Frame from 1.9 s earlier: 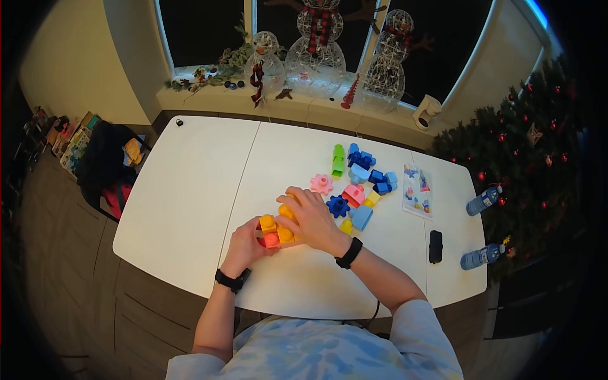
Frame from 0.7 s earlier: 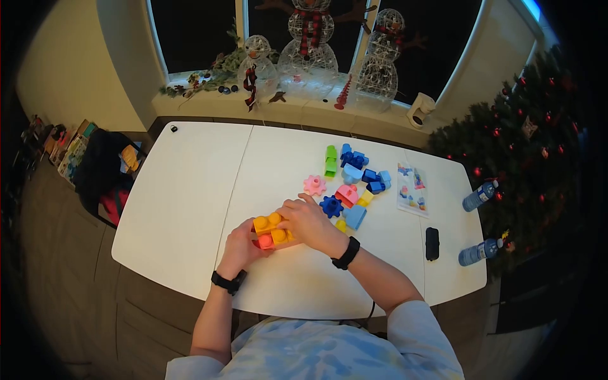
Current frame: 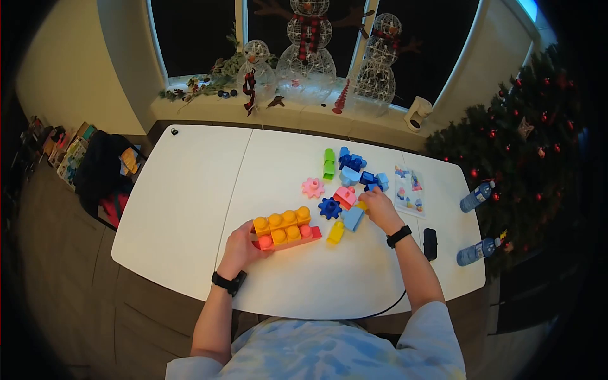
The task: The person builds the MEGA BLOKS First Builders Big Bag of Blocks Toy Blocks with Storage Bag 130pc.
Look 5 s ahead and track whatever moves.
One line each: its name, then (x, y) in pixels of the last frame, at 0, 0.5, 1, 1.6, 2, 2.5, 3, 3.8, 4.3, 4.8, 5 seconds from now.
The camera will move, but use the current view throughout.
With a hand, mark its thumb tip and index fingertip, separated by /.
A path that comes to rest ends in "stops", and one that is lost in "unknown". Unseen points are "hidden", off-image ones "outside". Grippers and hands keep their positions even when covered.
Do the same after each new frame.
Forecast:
red and orange block base: (286, 236) (274, 239) (268, 244) (280, 239) (286, 237) (287, 236) (280, 238) (286, 237) stops
yellow block: (363, 204) (279, 211) (260, 222) stops
dark blue block: (371, 187) (371, 187) (371, 187) (371, 187) (371, 187) (369, 186) (277, 214) stops
dark blue block: (368, 178) (368, 178) (368, 178) (368, 178) (368, 178) (368, 178) (368, 178) (368, 178) (365, 182) (296, 205) (290, 213)
right hand: (369, 207)/(361, 200) (278, 222)/(271, 199) (259, 228)/(254, 212) (269, 219)/(260, 192) (374, 180)/(368, 171) (370, 192)/(370, 178) (280, 220)/(268, 198) (296, 198)/(292, 164) (370, 188)/(366, 176) (301, 212)/(293, 192) (294, 220)/(283, 203)

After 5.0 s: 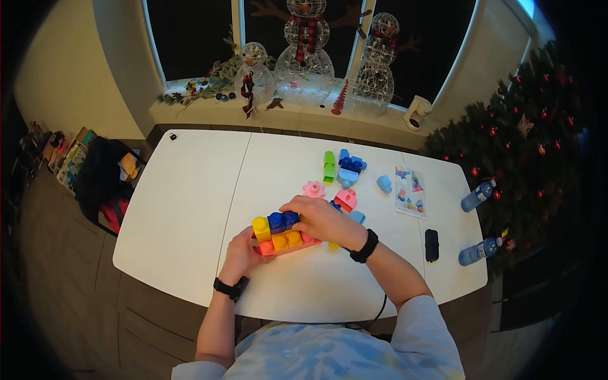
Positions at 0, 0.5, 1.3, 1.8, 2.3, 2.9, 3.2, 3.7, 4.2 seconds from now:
yellow block: (333, 246) (333, 246) (335, 224) (307, 212) stops
green block: (330, 158) (330, 158) (330, 158) (330, 158) (330, 158) (330, 158) (329, 163) (328, 173) (260, 218)
right hand: (295, 226)/(283, 208) (295, 220)/(287, 198) (330, 231)/(327, 214) (307, 217)/(303, 198) (304, 222)/(299, 204) (322, 153)/(333, 138) (321, 167)/(321, 158) (326, 178)/(321, 159) (261, 227)/(254, 206)

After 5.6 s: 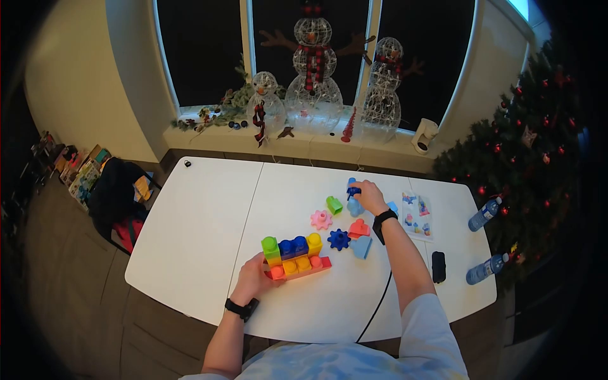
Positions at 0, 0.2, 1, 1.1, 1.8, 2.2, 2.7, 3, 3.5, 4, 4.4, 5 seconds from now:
green block: (333, 204) (333, 204) (333, 204) (333, 204) (333, 204) (333, 204) (333, 204) (333, 204) (333, 204) (328, 199) (331, 227) (322, 234)
dark blue block: (353, 191) (351, 198) (286, 243) stops
dark blue block: (355, 202) (355, 202) (355, 202) (355, 202) (355, 202) (360, 210) (306, 241) stops
left hand: (284, 277)/(274, 257) (284, 277)/(274, 257) (285, 277)/(274, 256) (284, 277)/(274, 256) (283, 276)/(265, 237) (287, 256)/(277, 233) stops
right hand: (356, 195)/(352, 184) (351, 200)/(348, 191) (291, 243)/(279, 232) (289, 245)/(277, 234) (345, 188)/(343, 170) (359, 210)/(357, 198) (304, 239)/(295, 223) (304, 241)/(294, 226) (327, 190)/(326, 177) (320, 202)/(321, 191) (322, 232)/(313, 211) (313, 243)/(309, 223)

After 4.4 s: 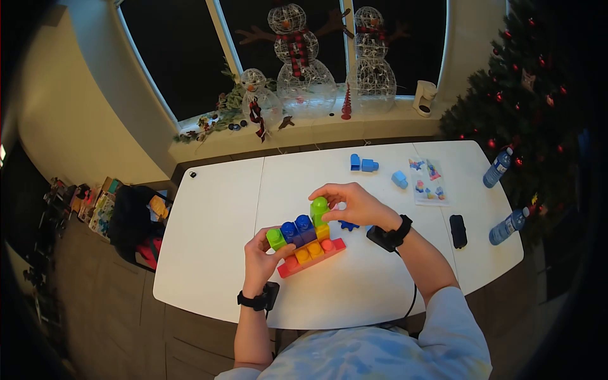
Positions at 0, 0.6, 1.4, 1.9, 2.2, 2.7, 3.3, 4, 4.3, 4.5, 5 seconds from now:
medium blue block: (370, 165) (370, 165) (372, 176) (374, 182) (312, 198) (284, 223) stops
medium blue block: (355, 162) (355, 162) (355, 162) (355, 162) (355, 162) (355, 162) (355, 162) (322, 177) (301, 213) (300, 218) (302, 219)
left hand: (293, 243)/(283, 228) (294, 243)/(283, 228) (293, 244)/(283, 228) (293, 243)/(283, 228) (292, 243)/(282, 229) (292, 243)/(284, 230) (292, 238)/(276, 217) (292, 236)/(279, 219) stops
right hand: (323, 215)/(310, 196) (317, 227)/(309, 209) (361, 174)/(350, 166) (375, 188)/(370, 176) (315, 204)/(303, 180) (291, 230)/(271, 206) (358, 172)/(347, 161) (325, 186)/(318, 166) (305, 220)/(289, 203) (305, 225)/(289, 209) (310, 201)/(297, 186)

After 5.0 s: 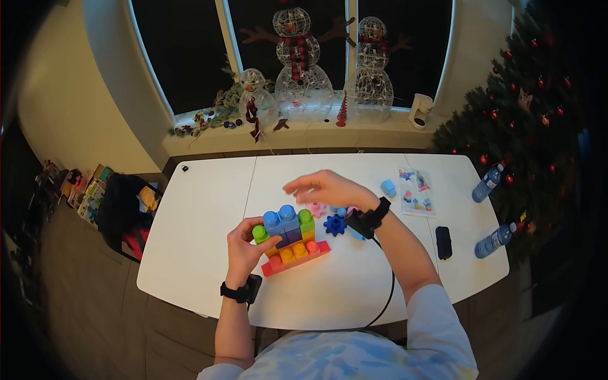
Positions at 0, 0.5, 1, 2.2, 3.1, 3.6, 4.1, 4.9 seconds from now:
wide light blue sloped block: (338, 210) (338, 210) (338, 210) (354, 197) (277, 203) (276, 215) stops
left hand: (279, 236)/(266, 220) (278, 236)/(266, 220) (281, 237)/(268, 222) (280, 237)/(268, 220) (292, 227)/(278, 214) (293, 226)/(277, 218) (291, 227)/(278, 209) (292, 228)/(279, 208)
right hand: (298, 201)/(286, 186) (308, 210)/(294, 206) (370, 185)/(362, 174) (358, 208)/(354, 186) (287, 208)/(273, 182) (283, 217)/(264, 198) (312, 195)/(300, 163) (379, 198)/(379, 178)

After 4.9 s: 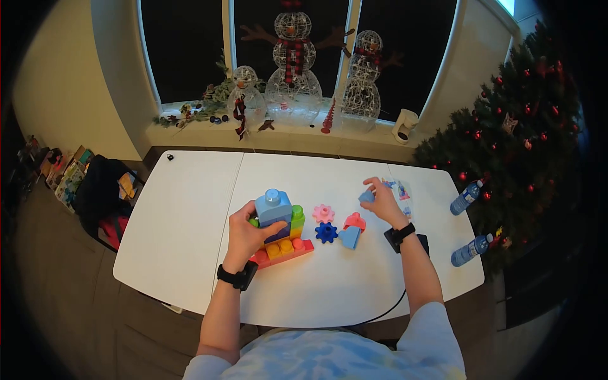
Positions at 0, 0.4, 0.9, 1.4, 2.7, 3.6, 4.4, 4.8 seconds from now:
red and orange block base: (281, 252) (283, 253) (280, 252) (283, 253) (276, 195) (281, 196) stops
yellow block: (296, 231) (296, 231) (296, 231) (296, 231) (287, 175) (294, 175) stops
green block: (254, 223) (255, 224) (253, 223) (255, 224) (253, 166) stops
green block: (297, 216) (297, 216) (297, 216) (297, 216) (287, 159) (292, 159) stops
wide light blue sloped block: (273, 205) (273, 205) (273, 205) (273, 205) (267, 145) (272, 143) stops
small light blue block: (367, 198) (291, 180) (271, 189) (272, 186) (265, 126) stops
wide light blue sloped block: (350, 237) (350, 237) (350, 237) (350, 237) (361, 232) (360, 240) (331, 237) (326, 239)
dark blue gear block: (326, 232) (326, 232) (326, 232) (326, 232) (326, 232) (325, 241) (307, 235) (304, 237)
left hand: (282, 222)/(270, 202) (282, 222)/(271, 202) (282, 221)/(270, 204) (284, 226)/(268, 202) (263, 208)/(253, 183) (323, 248)/(323, 232) (305, 247)/(304, 220) (303, 246)/(301, 221)
right hand: (363, 202)/(365, 183) (290, 193)/(285, 167) (274, 203)/(263, 180) (275, 208)/(261, 168) (359, 240)/(354, 219) (353, 249)/(359, 227) (325, 251)/(327, 218) (322, 253)/(325, 221)

